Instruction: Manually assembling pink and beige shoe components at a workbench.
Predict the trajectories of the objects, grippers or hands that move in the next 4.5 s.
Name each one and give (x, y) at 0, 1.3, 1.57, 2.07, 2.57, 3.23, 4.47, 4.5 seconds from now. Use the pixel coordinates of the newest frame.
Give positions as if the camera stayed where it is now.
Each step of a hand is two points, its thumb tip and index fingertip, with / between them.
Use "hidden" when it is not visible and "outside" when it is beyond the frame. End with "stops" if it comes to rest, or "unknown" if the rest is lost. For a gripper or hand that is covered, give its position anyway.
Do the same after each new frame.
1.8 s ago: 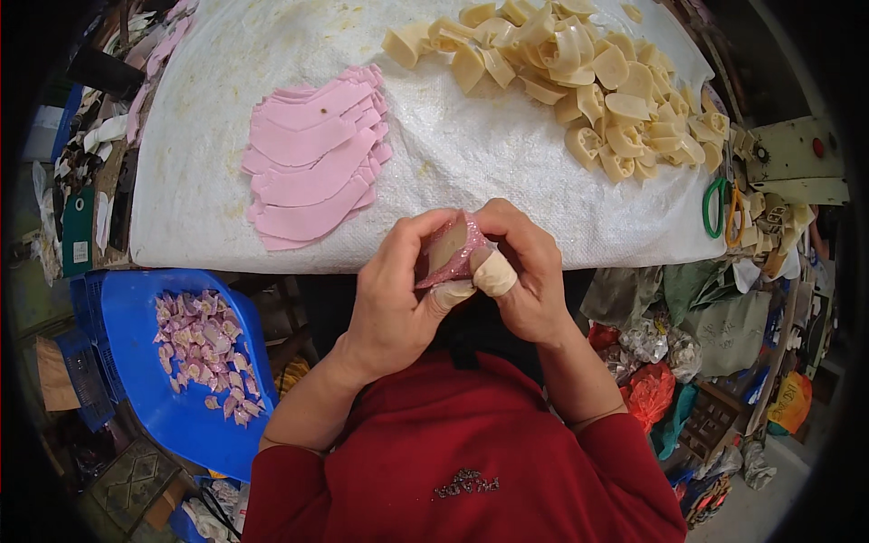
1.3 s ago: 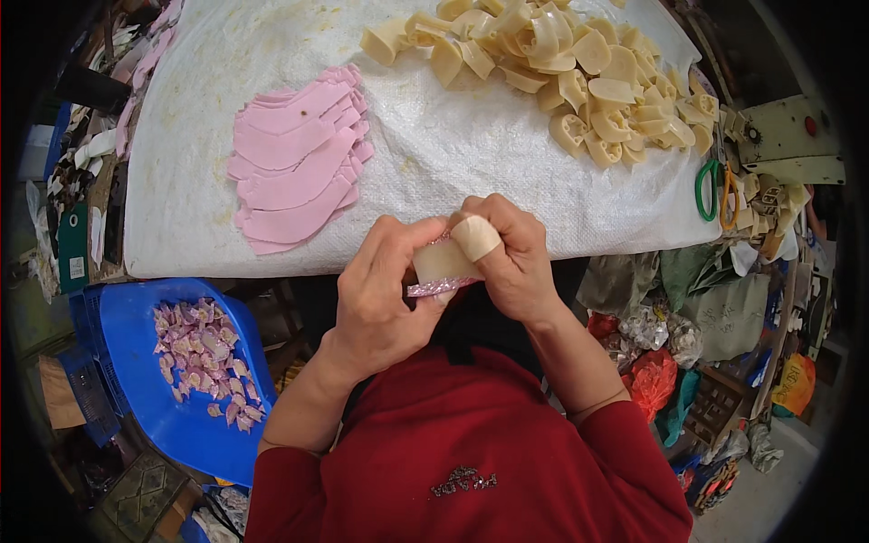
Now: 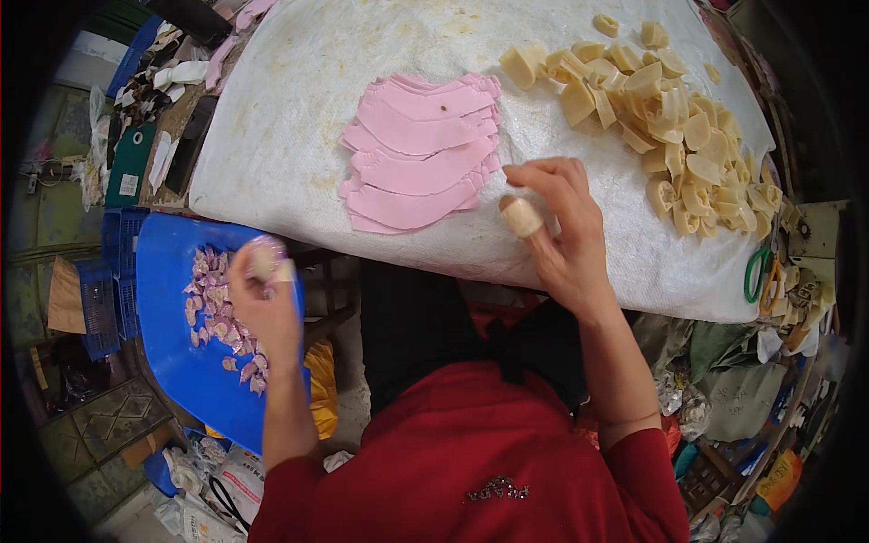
pink fabric strip: (421, 175) (502, 224) (516, 230) (504, 240) (517, 238) (509, 230) (519, 241) (519, 240)
beige plastic heel block: hidden hidden hidden hidden hidden (625, 203) (550, 273) (550, 272)
beige plastic heel block: hidden hidden hidden hidden (612, 173) (581, 192) stops
left hand: (286, 262)/(251, 245) (488, 202)/(520, 198) (497, 204)/(530, 199) (481, 213)/(517, 211) (498, 214)/(532, 215) (478, 214)/(515, 202) (506, 250)/(547, 236) (507, 251)/(547, 238)
right hand: (511, 210)/(509, 171) (598, 233)/(601, 204) (675, 189)/(678, 158) (670, 181)/(679, 149) (613, 204)/(603, 163) (646, 215)/(644, 185) (553, 275)/(578, 262) (552, 274)/(577, 261)

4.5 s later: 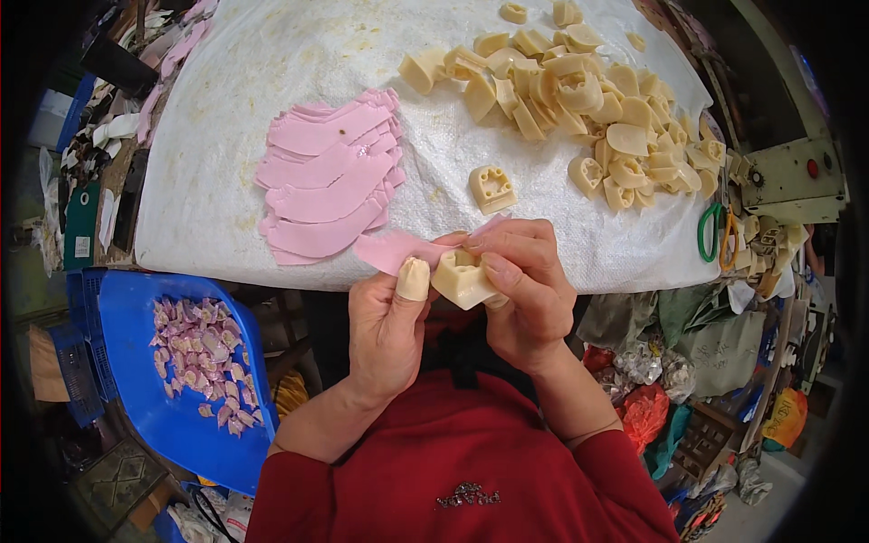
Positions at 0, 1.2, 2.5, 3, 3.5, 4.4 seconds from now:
pink fabric strip: (426, 251) (451, 273) (455, 275) (490, 288) (487, 275) (503, 275)
beige plastic heel block: (464, 277) (468, 261) (475, 284) (474, 295) (473, 282) (489, 283)
left hand: (414, 265)/(460, 242) (441, 275)/(449, 247) (455, 295)/(457, 294) (458, 301)/(448, 309) (473, 286)/(457, 276) (476, 294)/(475, 288)
right hand: (472, 278)/(484, 262) (475, 279)/(469, 261) (526, 275)/(487, 263) (497, 285)/(478, 252) (504, 247)/(474, 221) (509, 291)/(501, 240)

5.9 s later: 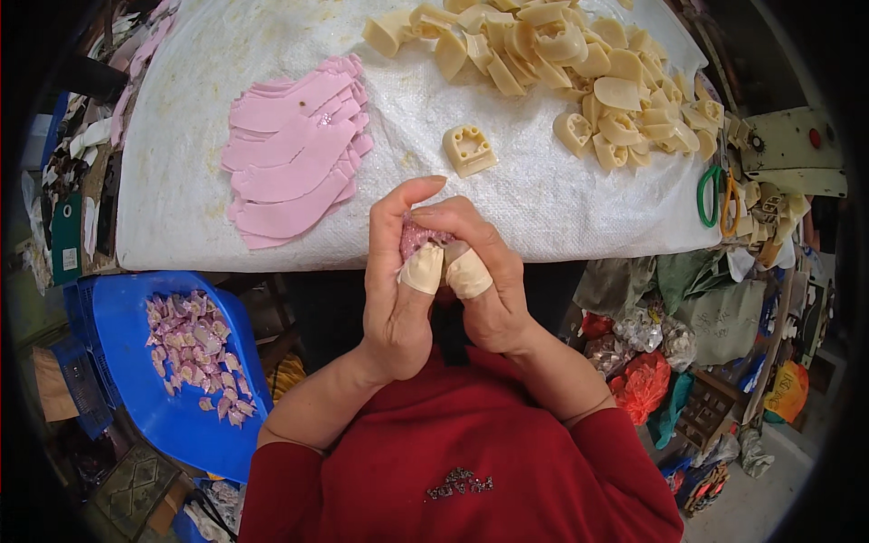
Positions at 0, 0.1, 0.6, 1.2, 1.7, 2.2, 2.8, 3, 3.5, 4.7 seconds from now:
pink fabric strip: (418, 236) (417, 228) (457, 238) (442, 279) (464, 272) (392, 252) hidden hidden hidden hidden
beige plastic heel block: (432, 248) (432, 243) (443, 243) (441, 253) (448, 250) (367, 257) hidden hidden hidden hidden
beige plastic heel block: (470, 149) (470, 149) (470, 149) (470, 149) (470, 149) (470, 149) (470, 149) (470, 149) (470, 149) (449, 259)
pink fabric strip: (296, 178) (296, 178) (296, 178) (296, 178) (296, 178) (296, 178) (296, 178) (299, 179) (381, 225) (405, 225)
left hand: (420, 247)/(408, 173) (421, 256)/(407, 168) (477, 298)/(429, 181) (458, 265)/(445, 212) (472, 244)/(441, 217) (398, 255)/(346, 228) (203, 276)/(178, 257) (282, 224)/(263, 198) (383, 232)/(414, 208) (387, 235)/(443, 206)
right hand: (451, 265)/(414, 213) (448, 253)/(418, 199) (466, 245)/(459, 217) (455, 226)/(454, 216) (470, 216)/(442, 208) (411, 241)/(397, 206) (365, 168)/(319, 164) (367, 166)/(329, 168) (446, 229)/(422, 212) (456, 253)/(473, 242)

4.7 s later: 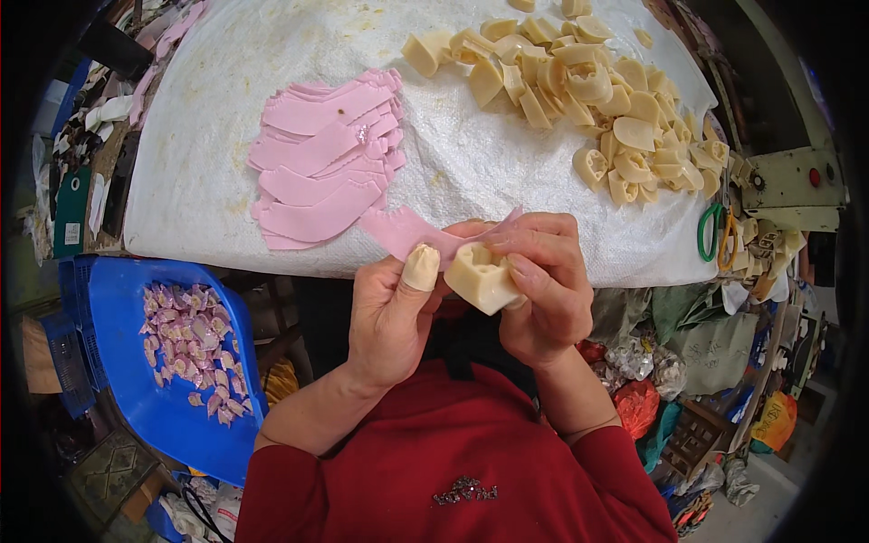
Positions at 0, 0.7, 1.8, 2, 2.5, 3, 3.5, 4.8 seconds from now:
beige plastic heel block: (482, 277) (468, 257) (456, 279) (456, 283) (435, 263) (476, 268) (474, 295) (476, 268)
pink fabric strip: (437, 242) (429, 239) (442, 274) (440, 292) (441, 233) (469, 253) (488, 288) (493, 274)
left hand: (422, 250)/(473, 227) (411, 257)/(439, 227) (461, 272)/(445, 263) (465, 277)/(447, 280) (418, 277)/(428, 275) (456, 284)/(463, 282) (460, 299)/(449, 309) (472, 270)/(457, 262)
right hand: (482, 272)/(507, 263) (484, 270)/(491, 251) (471, 290)/(468, 280) (468, 299)/(455, 289) (492, 273)/(483, 256) (516, 261)/(477, 250) (489, 300)/(480, 254) (492, 291)/(497, 256)

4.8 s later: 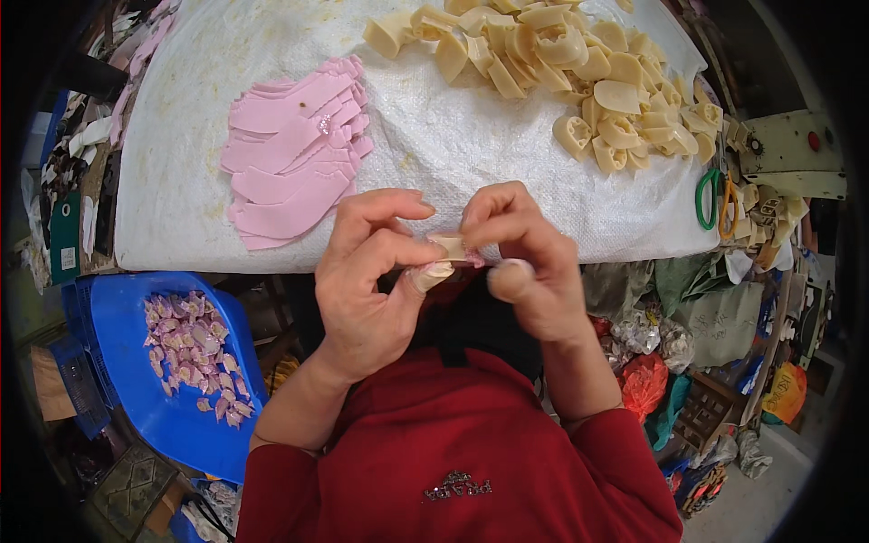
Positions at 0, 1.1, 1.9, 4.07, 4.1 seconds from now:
beige plastic heel block: (447, 251) (449, 286) (420, 240) (200, 288) (186, 297)
pink fabric strip: (470, 255) (430, 265) (405, 213) (200, 271) (183, 283)
left hand: (445, 253)/(429, 246) (436, 290)/(426, 185) (357, 244)/(392, 163) (216, 284)/(187, 281) (199, 290)/(174, 290)
right hand: (468, 274)/(471, 236) (446, 266)/(426, 269) (458, 238)/(427, 192) (368, 222)/(343, 195) (364, 219)/(335, 195)

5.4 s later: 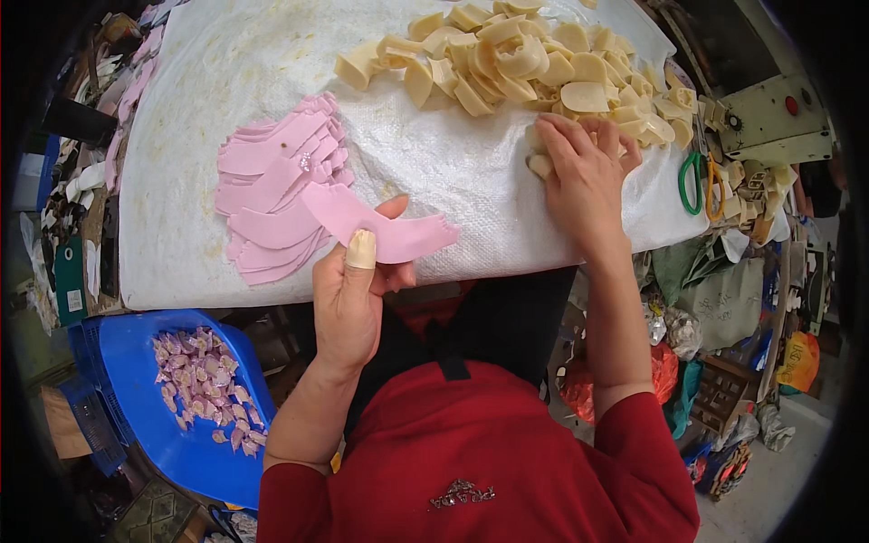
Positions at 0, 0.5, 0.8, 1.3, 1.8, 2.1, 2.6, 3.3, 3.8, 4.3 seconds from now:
pink fabric strip: (380, 233) (375, 232) (370, 227) (354, 235) (374, 253) (373, 259) (380, 251) (410, 268) (386, 265) (433, 260)
beige plastic heel block: (543, 140) (485, 188) (479, 203) (470, 193) (407, 282) (404, 276) (396, 256) (426, 269) (406, 271) (420, 292)
left hand: (357, 229)/(401, 207) (354, 235)/(379, 203) (339, 232)/(369, 199) (325, 244)/(364, 216) (357, 271)/(401, 231) (364, 281)/(402, 243) (361, 271)/(373, 247) (415, 276)/(409, 264) (401, 282)/(393, 279) (414, 305)/(409, 303)
right hand: (548, 170)/(529, 144) (490, 200)/(482, 172) (491, 221)/(472, 188) (491, 208)/(471, 175) (435, 270)/(428, 258) (424, 263)/(424, 249) (432, 272)/(422, 259) (448, 288)/(434, 275) (439, 278)/(418, 260) (483, 253)/(457, 243)

